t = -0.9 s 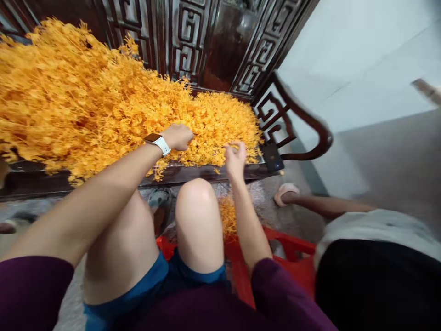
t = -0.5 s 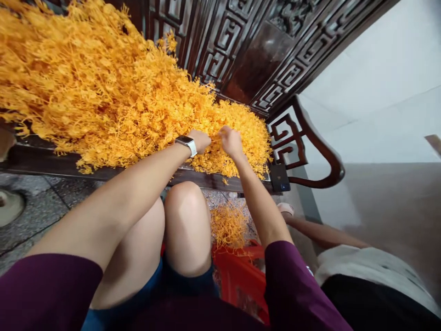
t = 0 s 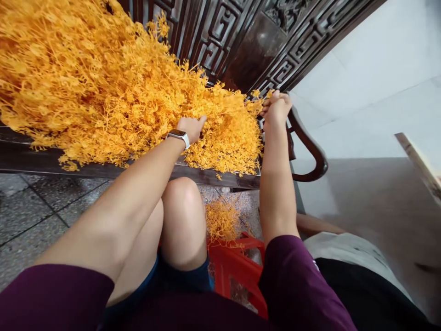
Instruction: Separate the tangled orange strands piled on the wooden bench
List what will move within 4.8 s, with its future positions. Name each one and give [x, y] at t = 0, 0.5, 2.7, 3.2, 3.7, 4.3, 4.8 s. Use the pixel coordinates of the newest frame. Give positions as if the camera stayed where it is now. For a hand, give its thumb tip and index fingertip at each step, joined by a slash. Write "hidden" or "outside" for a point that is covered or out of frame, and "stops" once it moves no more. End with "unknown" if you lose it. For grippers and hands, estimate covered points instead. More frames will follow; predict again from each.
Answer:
orange leafy strand: [254, 105] [282, 92] hidden [237, 118] [238, 139] [240, 117] [240, 112]
left hand: [199, 132]/[201, 122] [198, 122]/[186, 115] [232, 105]/[227, 110] [223, 81]/[231, 98] [238, 145]/[236, 137] [240, 104]/[234, 112] [240, 111]/[245, 110]
right hand: [277, 88]/[272, 96] [323, 86]/[322, 83] unknown

